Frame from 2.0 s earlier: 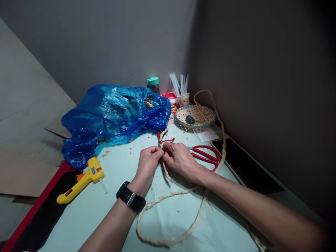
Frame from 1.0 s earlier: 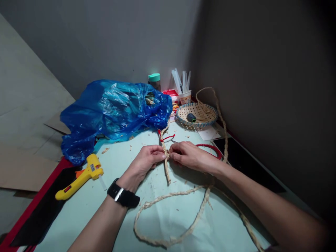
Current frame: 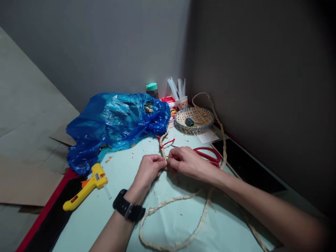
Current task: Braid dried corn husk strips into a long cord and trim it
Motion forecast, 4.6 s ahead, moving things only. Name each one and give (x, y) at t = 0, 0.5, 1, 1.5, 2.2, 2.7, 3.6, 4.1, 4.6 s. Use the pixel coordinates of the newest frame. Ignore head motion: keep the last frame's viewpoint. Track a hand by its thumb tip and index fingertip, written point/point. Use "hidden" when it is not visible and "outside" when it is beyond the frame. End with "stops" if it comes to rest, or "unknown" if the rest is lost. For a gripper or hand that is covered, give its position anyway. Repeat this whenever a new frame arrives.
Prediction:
left hand: (169, 163)/(168, 166) (167, 162)/(164, 166) (168, 163)/(168, 169) (165, 170)/(168, 178) (162, 163)/(163, 170) (165, 159)/(163, 171) (165, 160)/(166, 170) (169, 161)/(172, 165) (168, 167)/(166, 176)
right hand: (172, 163)/(173, 169) (169, 173)/(166, 169) (162, 164)/(166, 171) (167, 161)/(171, 173) (165, 162)/(164, 171) (167, 164)/(171, 177) (170, 179)/(168, 178) (162, 162)/(166, 170) (167, 162)/(175, 174)

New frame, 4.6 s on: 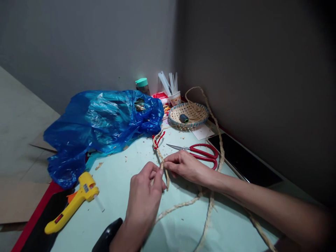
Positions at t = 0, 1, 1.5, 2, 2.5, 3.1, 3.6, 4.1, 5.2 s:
left hand: (165, 170)/(163, 180) (167, 164)/(166, 169) (166, 167)/(168, 169) (166, 166)/(164, 173) (166, 166)/(161, 173) unknown
right hand: (164, 165)/(173, 176) (163, 169)/(162, 180) (164, 170)/(166, 182) (167, 170)/(167, 181) (165, 170)/(170, 180) (166, 171)/(167, 178) (170, 173)/(172, 178) (143, 107)/(144, 104) (133, 104)/(136, 107)

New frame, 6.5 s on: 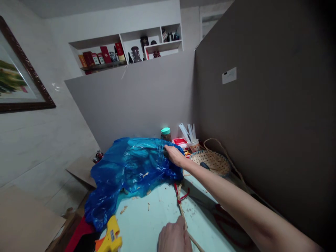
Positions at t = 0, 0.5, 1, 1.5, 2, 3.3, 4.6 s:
corn husk braid tied with red string: (182, 211) (183, 213) (184, 219) stops
wide dried corn husk strip: hidden (166, 151) (167, 151) (167, 151) hidden (183, 148) (209, 140)
left hand: (183, 234)/(184, 227) (185, 238)/(188, 233) (163, 170)/(170, 161) (167, 164)/(168, 161) (164, 164)/(168, 155) (172, 166)/(170, 160) unknown

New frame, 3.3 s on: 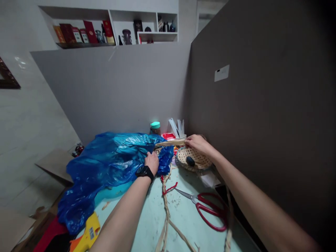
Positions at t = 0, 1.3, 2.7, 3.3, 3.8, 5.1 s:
wide dried corn husk strip: (171, 143) (196, 134) (175, 186) (175, 189) (175, 183) (201, 166)
right hand: (184, 143)/(186, 148) (233, 149)/(233, 162) (183, 192)/(184, 194) (182, 197)/(182, 199) (186, 187)/(188, 194) (195, 159)/(204, 157)

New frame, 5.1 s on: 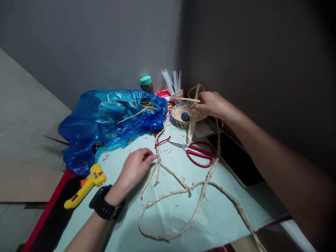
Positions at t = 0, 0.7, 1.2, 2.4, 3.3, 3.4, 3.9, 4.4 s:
corn husk braid tied with red string: (158, 154) (156, 150) (155, 145) (154, 150) stops
narrow dried corn husk strip: (188, 100) (173, 155) (172, 157) (196, 181) (163, 176) (163, 177) (168, 194) (167, 195)
left hand: (157, 155)/(156, 159) (163, 158)/(159, 162) (164, 157)/(162, 160) (161, 160)/(165, 159) (162, 161)/(166, 160) (162, 160)/(167, 161) (159, 158)/(168, 159) (160, 157)/(167, 158)
right hand: (188, 110)/(198, 106) (161, 164)/(165, 168) (164, 163)/(165, 170) (168, 160)/(171, 164) (167, 185)/(176, 196) (166, 184)/(178, 194) (165, 175)/(175, 184) (164, 175)/(173, 189)

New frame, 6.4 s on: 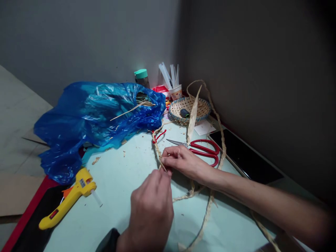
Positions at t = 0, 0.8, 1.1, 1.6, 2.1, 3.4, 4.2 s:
narrow dried corn husk strip: (153, 210) (150, 211) (158, 212) (156, 209) (150, 211) hidden (198, 208)
left hand: (168, 178)/(173, 178) (167, 163)/(168, 170) (165, 162)/(162, 175) (162, 162)/(165, 168) (165, 164)/(168, 164) (169, 183)/(174, 188) (166, 165)/(166, 174)
right hand: (161, 161)/(165, 168) (161, 160)/(166, 170) (172, 168)/(169, 171) (170, 183)/(159, 179) (162, 161)/(161, 168) (161, 167)/(164, 177) (169, 167)/(171, 175)

